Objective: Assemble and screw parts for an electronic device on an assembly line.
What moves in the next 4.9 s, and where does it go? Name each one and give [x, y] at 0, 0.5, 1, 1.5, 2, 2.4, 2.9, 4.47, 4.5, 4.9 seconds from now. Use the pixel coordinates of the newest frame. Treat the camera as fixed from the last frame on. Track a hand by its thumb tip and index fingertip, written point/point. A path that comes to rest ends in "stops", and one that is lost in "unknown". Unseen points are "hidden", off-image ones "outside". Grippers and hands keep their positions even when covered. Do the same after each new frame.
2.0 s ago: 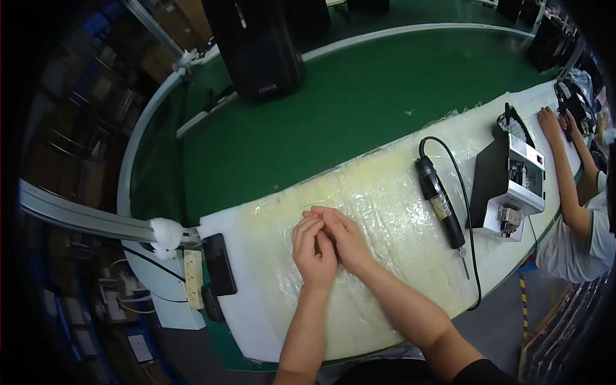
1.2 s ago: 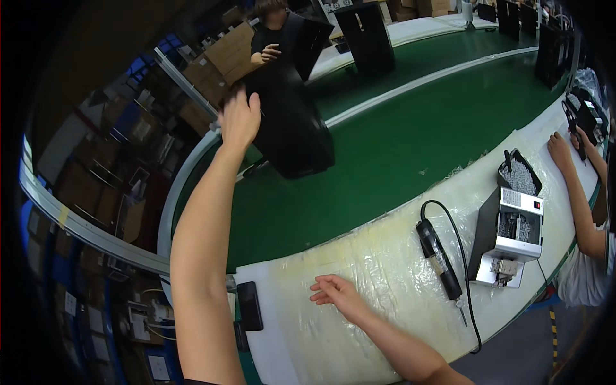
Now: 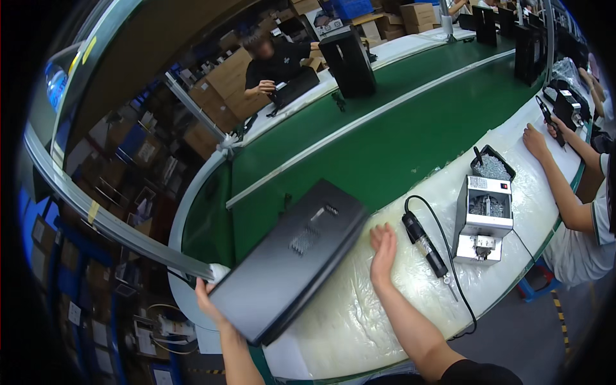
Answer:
black electric screwdriver: [424, 245] [423, 241] [539, 246] [505, 233] [313, 234] [330, 220] [324, 212] [318, 244] [320, 243] [525, 272]
black vented device with power cord: [289, 262] [332, 313] [337, 318] [340, 321] [331, 328] [316, 330] [306, 333] [288, 340] [288, 340] [314, 330]
left hand: [194, 280]/[214, 297] [235, 297]/[249, 315] [286, 310]/[281, 301] [300, 320]/[293, 318] [303, 321]/[297, 318] [310, 323]/[298, 321] [311, 322]/[299, 321] [229, 302]/[227, 289] [230, 302]/[228, 289] [292, 333]/[287, 317]
right hand: [389, 233]/[385, 224] [422, 242]/[432, 227] [534, 227]/[559, 217] [504, 214]/[539, 184] [334, 193]/[362, 146] [339, 180]/[357, 155] [336, 176]/[346, 153] [343, 210]/[361, 178] [346, 209]/[364, 176] [562, 249]/[563, 199]

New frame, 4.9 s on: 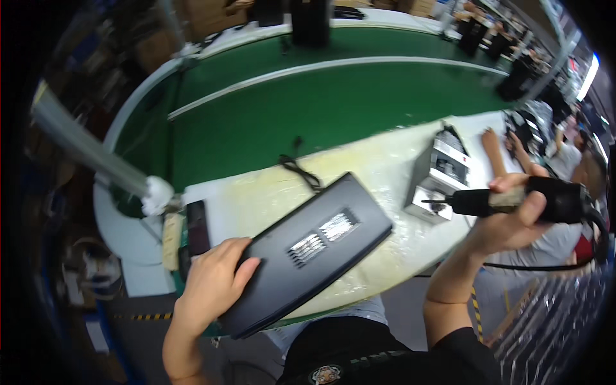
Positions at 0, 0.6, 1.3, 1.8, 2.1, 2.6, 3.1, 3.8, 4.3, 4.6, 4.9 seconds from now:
black electric screwdriver: [515, 201] [481, 189] [251, 175] [248, 156] [218, 174] [509, 169] [486, 179] outside outside outside outside
black vented device with power cord: [298, 252] [308, 249] [261, 282] [268, 281] [279, 274] [286, 260] [345, 248] [379, 199] [377, 195] [376, 196] [369, 192]
left hand: [253, 262]/[246, 242] [264, 254]/[254, 235] [271, 253]/[255, 237] [272, 254]/[255, 237] [269, 256]/[255, 235] [187, 257]/[217, 268] [217, 146]/[223, 148] [404, 131]/[366, 105] [406, 129]/[363, 108] [407, 131]/[364, 108] [401, 129]/[357, 103]
right hand: [540, 191]/[538, 165] [480, 182]/[503, 175] [227, 207]/[268, 95] [205, 216]/[244, 112] [192, 219]/[213, 118] [548, 149]/[518, 108] [479, 171]/[502, 166] unknown

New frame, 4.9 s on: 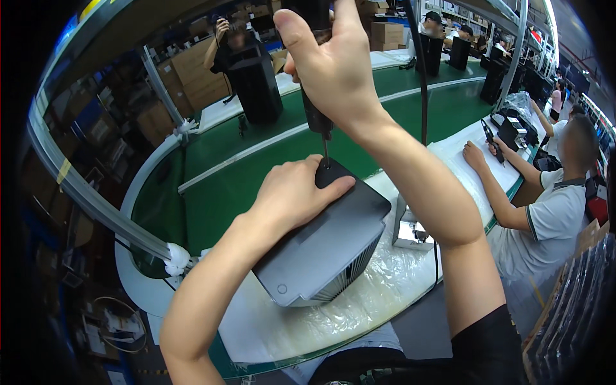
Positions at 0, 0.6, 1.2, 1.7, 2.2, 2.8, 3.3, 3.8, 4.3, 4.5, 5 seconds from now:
black electric screwdriver: [313, 58] [465, 190] [476, 209] [451, 168] [301, 136] [294, 141] [286, 143] [464, 201] [429, 209] [372, 212] [242, 214]
black vented device with power cord: [322, 239] [302, 241] [331, 225] [329, 235] [330, 243] [329, 245] [328, 241] [328, 239] [323, 242] [321, 245] [314, 269]
left hand: [348, 184]/[317, 170] [240, 256]/[257, 248] [299, 159]/[294, 186] [314, 209]/[307, 210] [319, 236]/[303, 215] [317, 237]/[299, 218] [316, 236]/[298, 218] [284, 299]/[263, 287] [286, 282]/[276, 270] stops
right hand: [287, 15]/outside [457, 184]/[480, 174] [479, 198]/[498, 182] [463, 154]/[476, 134] [281, 139]/[311, 97] [277, 148]/[303, 108] [271, 150]/[295, 109] [456, 195]/[483, 180] [432, 201]/[452, 173] [396, 206]/[390, 158] [231, 237]/[249, 182]

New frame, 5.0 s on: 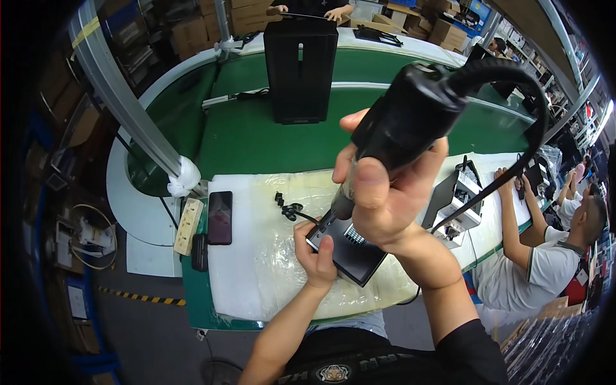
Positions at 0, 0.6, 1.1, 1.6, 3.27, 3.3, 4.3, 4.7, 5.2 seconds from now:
black electric screwdriver: [390, 140] [362, 147] [510, 173] [497, 215] [315, 167] [317, 163] [399, 241] stops
black vented device with power cord: [361, 231] [386, 203] [385, 203] [398, 201] [386, 206] [385, 205] [295, 174] [292, 94] [315, 76]
left hand: [328, 238]/[318, 225] [326, 239]/[316, 226] [314, 238]/[308, 220] [315, 237]/[311, 220] [320, 234]/[316, 218] [317, 232]/[315, 218] [247, 223]/[260, 208] [231, 123]/[241, 109] [301, 160]/[307, 163]
right hand: [364, 164]/[410, 106] [316, 187]/[376, 107] [495, 171]/[524, 153] [490, 208]/[515, 207] [281, 207]/[345, 115] [282, 203]/[346, 112] [405, 228]/[395, 225] [405, 227]/[395, 223] [403, 226]/[391, 219]

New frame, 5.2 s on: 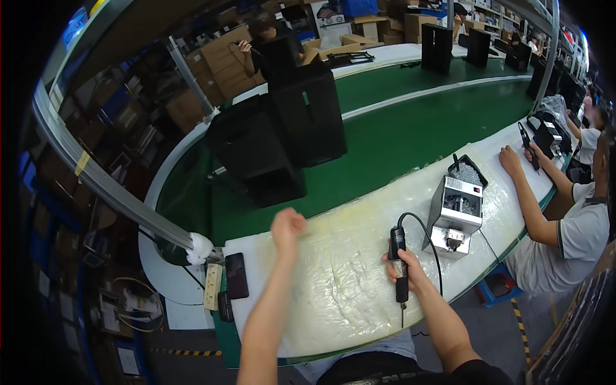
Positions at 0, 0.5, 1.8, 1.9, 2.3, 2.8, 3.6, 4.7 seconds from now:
black electric screwdriver: [399, 264] [408, 246] stops
left hand: [289, 215]/[295, 216] [310, 248]/[316, 246] [301, 247]/[305, 245] [301, 246]/[306, 246] [296, 246]/[303, 249] [297, 243]/[303, 247] stops
right hand: [401, 250]/[390, 245] [381, 227]/[388, 210] [308, 238]/[307, 234] [307, 238]/[306, 235] [293, 247]/[289, 243] [294, 243]/[291, 242] stops

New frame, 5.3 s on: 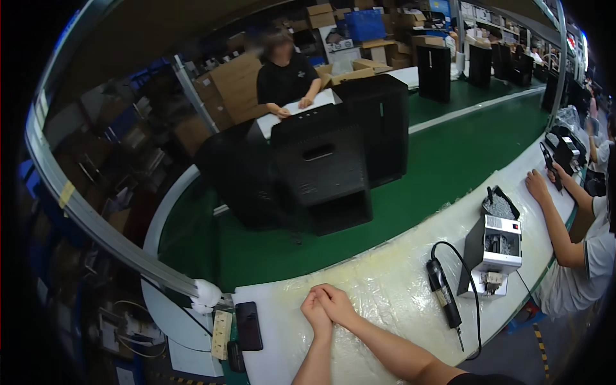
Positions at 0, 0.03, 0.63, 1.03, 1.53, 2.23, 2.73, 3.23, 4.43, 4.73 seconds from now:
black electric screwdriver: [443, 293] [443, 293] [443, 293] [443, 293] [443, 293] [442, 290] [449, 300] [546, 259] [434, 192] [416, 195]
black vented device with power cord: [241, 176] [241, 176] [246, 175] [254, 233] [246, 275] [326, 332] [332, 326] [355, 336] [346, 336] [343, 338]
left hand: [321, 292]/[327, 293] [321, 292]/[327, 292] [240, 167]/[228, 154] [228, 214]/[224, 201] [164, 259]/[185, 276] [224, 337]/[233, 359] [237, 331]/[243, 352] [385, 276]/[365, 260] [410, 283]/[385, 273] [410, 284]/[384, 274]
right hand: [319, 291]/[316, 288] [319, 290]/[316, 287] [320, 290]/[317, 286] [322, 286]/[318, 284] [327, 276]/[321, 272] [446, 271]/[451, 261] [442, 301]/[457, 272] [539, 251]/[565, 237] [394, 205]/[443, 137] [378, 213]/[424, 143]

